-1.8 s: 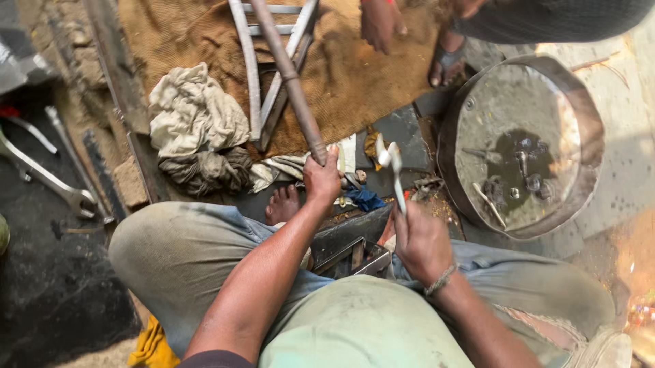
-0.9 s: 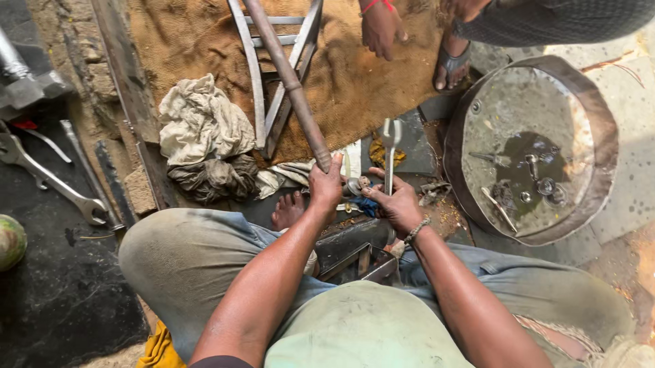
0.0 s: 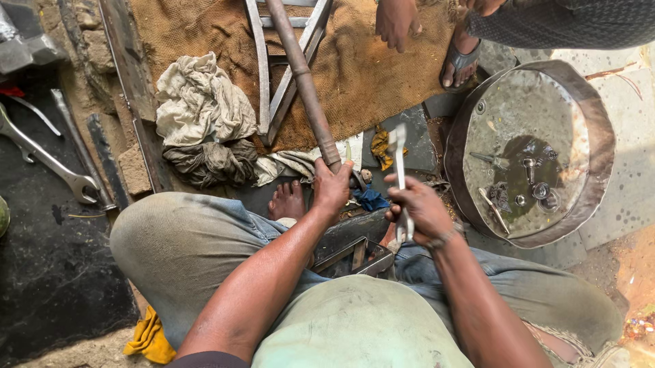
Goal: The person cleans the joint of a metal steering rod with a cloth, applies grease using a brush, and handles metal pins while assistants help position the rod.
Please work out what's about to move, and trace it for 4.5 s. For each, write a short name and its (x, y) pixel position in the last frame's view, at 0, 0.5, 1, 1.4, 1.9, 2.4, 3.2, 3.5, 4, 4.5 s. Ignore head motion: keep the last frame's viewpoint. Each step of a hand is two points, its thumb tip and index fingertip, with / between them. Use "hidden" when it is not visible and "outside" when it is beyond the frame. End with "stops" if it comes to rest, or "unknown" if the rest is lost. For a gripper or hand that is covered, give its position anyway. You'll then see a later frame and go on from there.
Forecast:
rusty metal steering rod: (301, 73) (304, 74) (305, 78) (304, 80) (309, 84) (308, 80) (311, 72) (314, 75) (317, 78) (308, 72)
large silver open-end wrench: (401, 186) (471, 183) (470, 174) (469, 167) (496, 171) (533, 177) (408, 201) (429, 197) (402, 224) (385, 215)
right hand: (391, 188)/(386, 180) (441, 234)/(431, 228) (479, 237)/(464, 231) (441, 243)/(437, 243) (456, 242)/(453, 234) (449, 251)/(454, 248) (417, 250)/(413, 232) (424, 220)/(426, 218) (403, 235)/(404, 233) (382, 194)/(386, 183)

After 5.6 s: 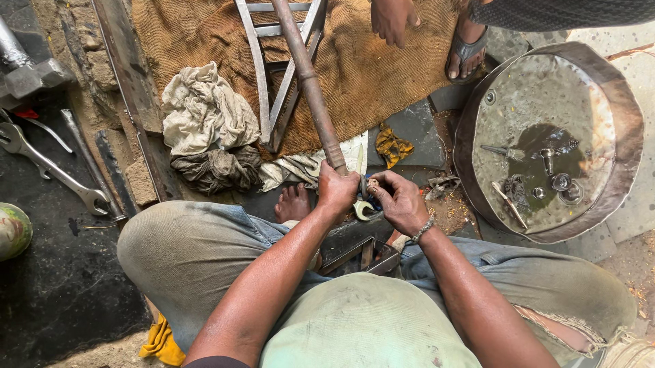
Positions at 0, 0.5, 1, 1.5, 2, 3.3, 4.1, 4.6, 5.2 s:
large silver open-end wrench: (385, 213) (385, 213) (385, 213) (385, 213) (385, 213) (382, 170) (392, 194) (368, 184) (372, 182)
left hand: (356, 174)/(340, 165) (354, 175)/(339, 165) (354, 175)/(340, 167) (354, 171)/(342, 167) (354, 188)/(346, 166) (351, 169)/(351, 174) (351, 153)/(362, 169) (337, 154)/(343, 172) (348, 176)/(343, 172)
right hand: (371, 187)/(371, 182) (372, 187)/(372, 185) (371, 188)/(369, 183) (370, 182)/(365, 180) (373, 176)/(366, 180) (377, 178)/(376, 177) (389, 208)/(390, 208) (352, 191)/(361, 186) (363, 200)/(362, 189)

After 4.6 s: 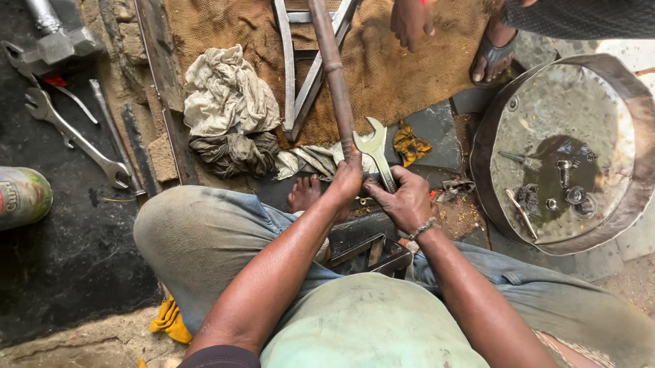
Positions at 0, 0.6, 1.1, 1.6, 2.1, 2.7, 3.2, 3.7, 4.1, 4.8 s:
rusty metal steering rod: (333, 67) (332, 68) (332, 67) (332, 68) (331, 69) (334, 67) (338, 66) (337, 66) (341, 59) (346, 67)
large silver open-end wrench: (388, 179) (391, 177) (399, 172) (393, 180) (389, 178) (409, 180) (423, 201) (485, 174) (431, 202) (442, 196)
left hand: (356, 146)/(359, 165) (366, 170)/(361, 164) (378, 178)/(373, 176) (373, 176)/(371, 174) (379, 180)/(379, 172) (374, 167)/(367, 166) (368, 143)/(367, 168) (372, 151)/(368, 172) (377, 149)/(369, 172) (380, 149)/(379, 166)
right hand: (370, 185)/(379, 180) (380, 194)/(380, 183) (386, 188)/(386, 174) (376, 192)/(377, 177) (380, 185)/(377, 178) (396, 185)/(394, 176) (427, 215)/(426, 210) (460, 233)/(460, 229) (432, 226)/(439, 210) (434, 208)/(436, 208)

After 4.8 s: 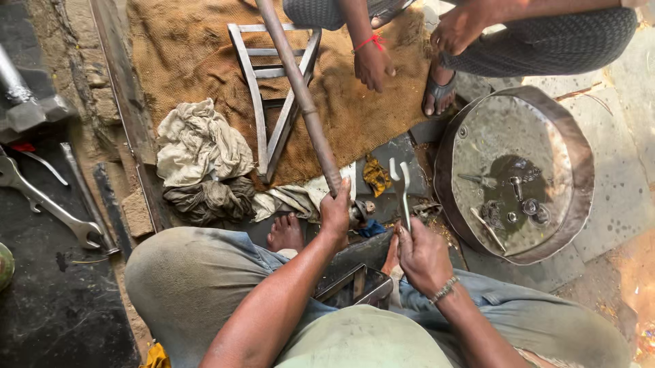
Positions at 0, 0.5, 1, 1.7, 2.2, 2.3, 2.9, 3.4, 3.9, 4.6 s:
large silver open-end wrench: (406, 215) (387, 254) (392, 196) (397, 198) (416, 225) (481, 221) (453, 194) (409, 228) (382, 193) (448, 186)
left hand: (347, 179)/(349, 195) (346, 183)/(343, 195) (349, 180)/(347, 195) (350, 191)/(344, 196) (350, 195)/(338, 193) (349, 198)/(340, 199) (353, 193)/(345, 195) (352, 192)/(344, 198) (357, 187)/(350, 192) (370, 198)/(355, 191)
right hand: (400, 226)/(402, 226) (389, 246)/(393, 238) (373, 202)/(378, 211) (395, 206)/(394, 213) (412, 251)/(410, 231) (427, 260)/(428, 239) (441, 230)/(435, 223) (397, 236)/(403, 237) (372, 200)/(372, 204) (434, 211)/(429, 208)

